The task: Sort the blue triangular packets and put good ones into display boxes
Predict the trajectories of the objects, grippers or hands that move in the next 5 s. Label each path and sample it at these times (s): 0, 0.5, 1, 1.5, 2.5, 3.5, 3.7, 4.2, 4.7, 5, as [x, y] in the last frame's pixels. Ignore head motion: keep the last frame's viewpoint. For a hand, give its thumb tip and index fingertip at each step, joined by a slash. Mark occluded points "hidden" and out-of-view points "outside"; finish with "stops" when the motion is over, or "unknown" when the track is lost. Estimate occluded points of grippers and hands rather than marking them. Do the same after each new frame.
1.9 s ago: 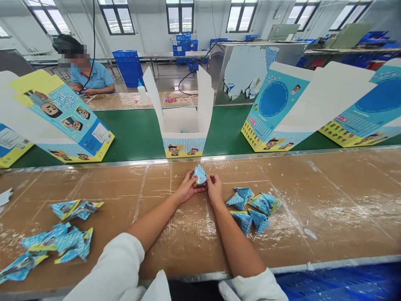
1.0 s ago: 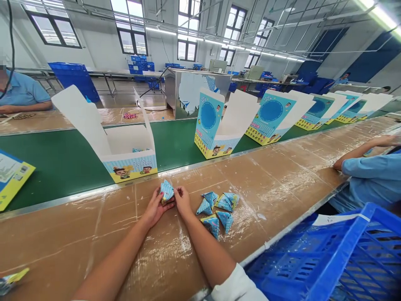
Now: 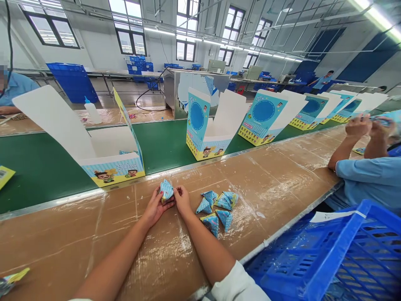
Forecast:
blue triangular packet bunch: [167, 191] [167, 191] [167, 190] [166, 191] [186, 175] hidden hidden hidden hidden hidden
open blue and yellow display box: [212, 128] [212, 128] [212, 128] [212, 128] [212, 128] [167, 141] [167, 148] [161, 144] [136, 154] [136, 154]
left hand: [165, 192]/[162, 186] [165, 192]/[163, 186] [165, 192]/[163, 186] [163, 192]/[163, 187] [159, 188]/[169, 190] stops
right hand: [174, 189]/[174, 192] [174, 189]/[175, 192] [174, 189]/[175, 192] [174, 189]/[175, 192] [194, 176]/[195, 184] [171, 168]/[172, 157] [168, 180]/[169, 170] [161, 166]/[160, 154] [202, 198]/[200, 191] [214, 207]/[206, 199]

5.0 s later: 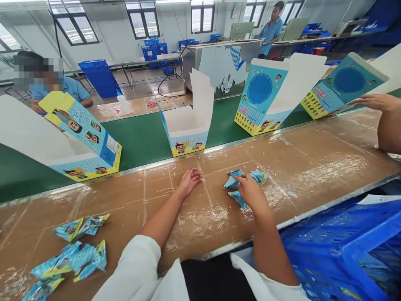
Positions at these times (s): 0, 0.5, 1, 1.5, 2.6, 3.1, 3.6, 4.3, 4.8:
blue triangular packet bunch: [234, 180] [230, 177] [215, 169] [202, 174] [201, 177] stops
left hand: [193, 167]/[196, 170] [194, 168]/[197, 170] [194, 168]/[198, 170] [198, 182]/[197, 165] unknown
right hand: [240, 184]/[232, 178] [235, 173]/[234, 175] [219, 165]/[221, 169] [210, 170]/[209, 173] [206, 173]/[206, 177] [203, 175]/[204, 177] [204, 175]/[207, 184] stops

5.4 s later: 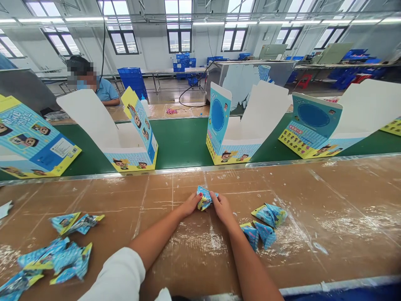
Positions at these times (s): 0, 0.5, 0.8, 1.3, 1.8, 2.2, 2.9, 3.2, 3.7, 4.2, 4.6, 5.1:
blue triangular packet bunch: [204, 198] [203, 198] [230, 183] [238, 184] [231, 184] [225, 185] hidden hidden hidden hidden hidden hidden
blue triangular packet: [251, 234] [251, 234] [251, 234] [251, 234] [251, 234] [251, 234] [251, 234] [251, 234] [251, 234] [250, 235] [215, 197] [197, 197]
blue triangular packet: [266, 235] [266, 235] [266, 235] [266, 235] [266, 235] [266, 235] [266, 235] [266, 235] [266, 235] [266, 231] [249, 209] [203, 200]
open blue and yellow display box: [238, 130] [238, 130] [238, 130] [227, 141] [222, 139] [219, 152] [198, 143] [187, 131] [191, 137] stops
left hand: [201, 193]/[207, 199] [202, 193]/[206, 200] [196, 186]/[204, 188] [218, 169]/[218, 159] [207, 167]/[211, 152] [204, 185]/[207, 170] [201, 177]/[203, 163] [196, 165]/[195, 151] [201, 200]/[202, 187] [247, 246]/[258, 232] [219, 205]/[216, 200] [204, 205]/[198, 193]
right hand: [210, 192]/[210, 203] [210, 192]/[211, 204] [230, 187]/[230, 200] [235, 190]/[236, 199] unknown

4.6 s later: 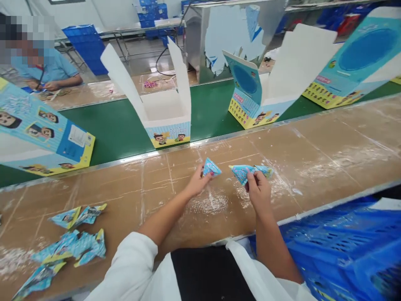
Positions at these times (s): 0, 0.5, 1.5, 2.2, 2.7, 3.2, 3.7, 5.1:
blue triangular packet: [211, 168] [194, 171] [196, 166] [199, 165] [193, 163] [193, 170] [192, 171] [202, 164]
blue triangular packet: [242, 173] [199, 173] [202, 163] [208, 161] [200, 166] [197, 172] [196, 172] [208, 165]
left hand: [215, 175]/[212, 170] [201, 177]/[194, 168] [189, 167]/[187, 170] [189, 169]/[188, 172] [185, 166]/[184, 170] [191, 170]/[189, 168] [198, 182]/[192, 167] [186, 167]/[186, 164]
right hand: [248, 172]/[250, 182] [202, 172]/[203, 176] [203, 165]/[203, 165] [207, 165]/[211, 167] [204, 165]/[207, 170] [199, 169]/[202, 174] [201, 168]/[202, 172] [209, 165]/[211, 164]

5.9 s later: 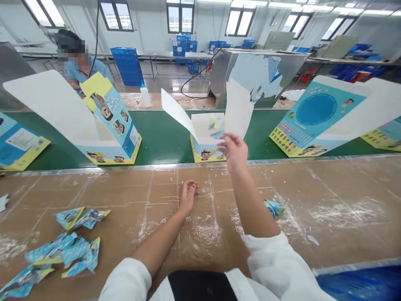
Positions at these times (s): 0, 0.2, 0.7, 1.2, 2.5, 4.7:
blue triangular packet: [272, 208] [272, 208] [260, 207] [262, 205] [205, 196] [218, 190]
blue triangular packet: [279, 210] [279, 210] [279, 210] [279, 210] [279, 210] [223, 190]
left hand: [195, 184]/[193, 183] [194, 185]/[192, 183] [190, 185]/[188, 183] [197, 186]/[195, 184] [203, 189]/[201, 192] [198, 184]/[200, 192]
right hand: [225, 138]/[227, 137] [215, 178]/[213, 178] [259, 201]/[278, 206] [269, 199]/[267, 210] [249, 194]/[250, 202] [227, 189]/[226, 194]

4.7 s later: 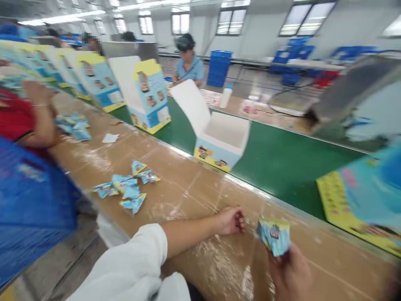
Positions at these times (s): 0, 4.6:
left hand: [243, 206]/[241, 216] outside

